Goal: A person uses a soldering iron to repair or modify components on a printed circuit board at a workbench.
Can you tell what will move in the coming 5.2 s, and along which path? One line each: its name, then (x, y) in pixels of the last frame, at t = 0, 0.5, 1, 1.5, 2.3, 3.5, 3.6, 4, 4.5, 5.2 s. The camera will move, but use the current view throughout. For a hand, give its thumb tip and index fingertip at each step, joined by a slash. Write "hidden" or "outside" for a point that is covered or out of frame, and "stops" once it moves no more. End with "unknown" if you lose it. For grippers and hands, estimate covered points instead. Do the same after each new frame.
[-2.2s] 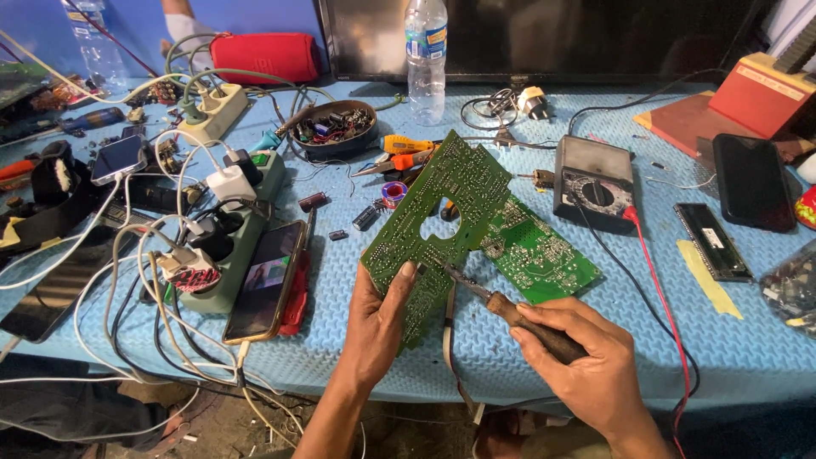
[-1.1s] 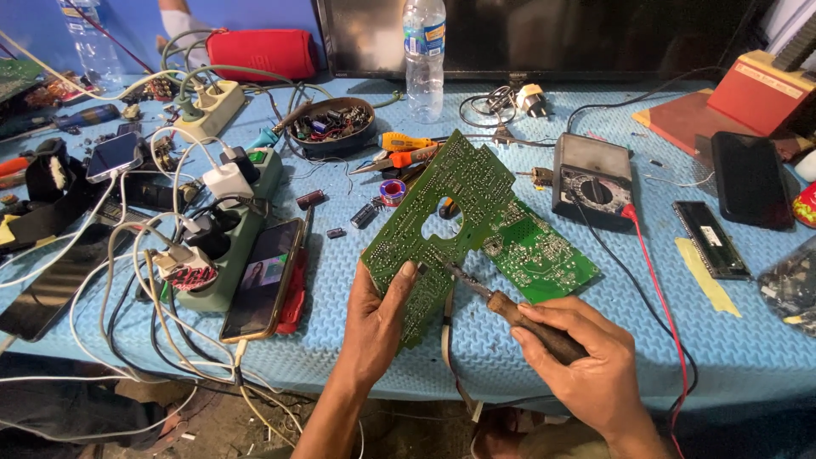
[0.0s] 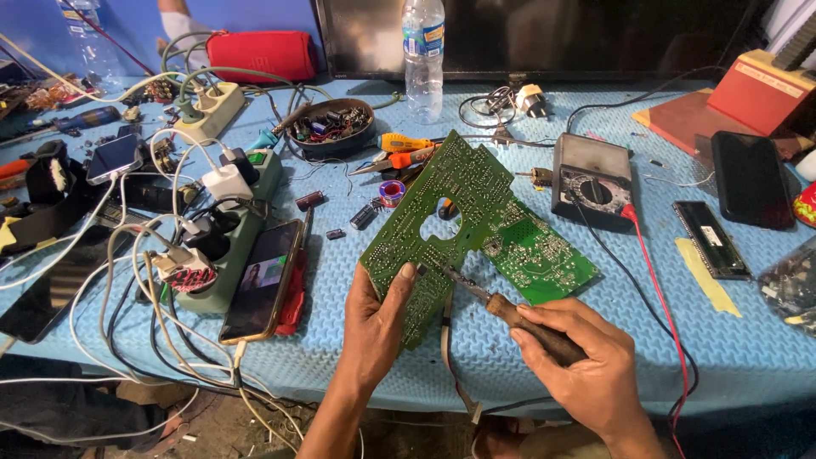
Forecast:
green and tan circuit board with round cutout: (433, 231) (433, 231) (432, 231) (432, 229) (429, 226) (516, 280) stops
wooden-handled soldering iron: (511, 314) (510, 314) (513, 312) (517, 312) (576, 276) (607, 273) (606, 273) (602, 276) stops
left hand: (407, 273)/(402, 238) (406, 273)/(404, 240) (405, 272)/(403, 244) (406, 271)/(403, 239) (412, 277)/(397, 272) (458, 318)/(459, 299) (458, 299)/(458, 301) (454, 302)/(449, 313) (454, 307)/(470, 312) (457, 302)/(464, 308)
right hand: (516, 335)/(521, 312) (517, 337)/(521, 314) (519, 333)/(524, 311) (521, 330)/(525, 309) (560, 308)/(596, 274) (550, 309)/(583, 292) (549, 310)/(583, 295) (548, 311)/(580, 297) stops

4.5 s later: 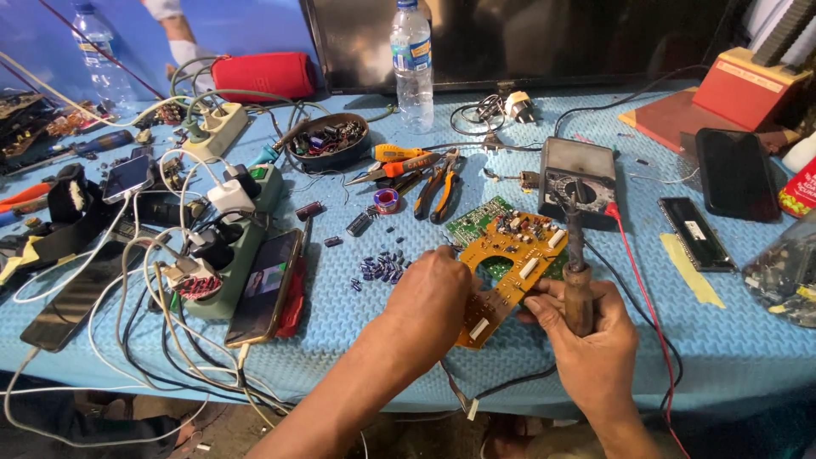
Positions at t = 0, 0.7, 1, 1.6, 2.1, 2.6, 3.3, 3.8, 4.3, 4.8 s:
green and tan circuit board with round cutout: (497, 277) (497, 278) (498, 278) (497, 279) (486, 281) (478, 274) (402, 256) (406, 262) (411, 265) (412, 269)
wooden-handled soldering iron: (578, 273) (578, 272) (577, 273) (576, 274) (577, 276) (573, 278) (500, 294) (494, 294) (497, 309) (496, 312)
left hand: (444, 305)/(460, 310) (448, 301)/(455, 306) (441, 302)/(452, 305) (437, 294)/(441, 303) (434, 289)/(434, 293) (438, 286)/(434, 301) (402, 278)/(402, 287) (404, 286)/(407, 293) (412, 296)/(419, 285) (413, 298)/(419, 292)
right hand: (533, 304)/(559, 293) (536, 303)/(560, 295) (536, 302)/(557, 293) (537, 304)/(558, 294) (539, 303)/(559, 303) (536, 309)/(553, 305) (495, 323)/(510, 277) (499, 321)/(503, 282) (499, 333)/(504, 300) (501, 333)/(503, 304)

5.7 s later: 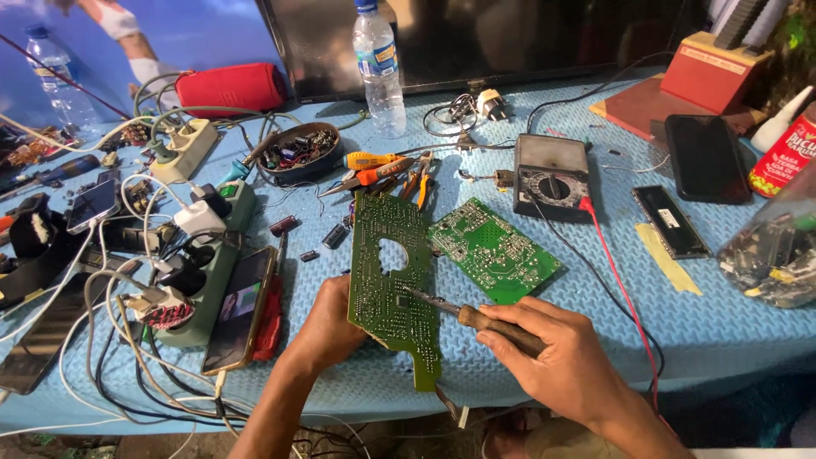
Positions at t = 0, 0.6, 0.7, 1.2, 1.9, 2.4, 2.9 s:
left hand: (390, 313)/(392, 314) (386, 311)/(395, 302) (394, 313)/(398, 297) (392, 303)/(395, 292) (382, 305)/(391, 301) (373, 309)/(379, 306) (374, 311)/(382, 308)

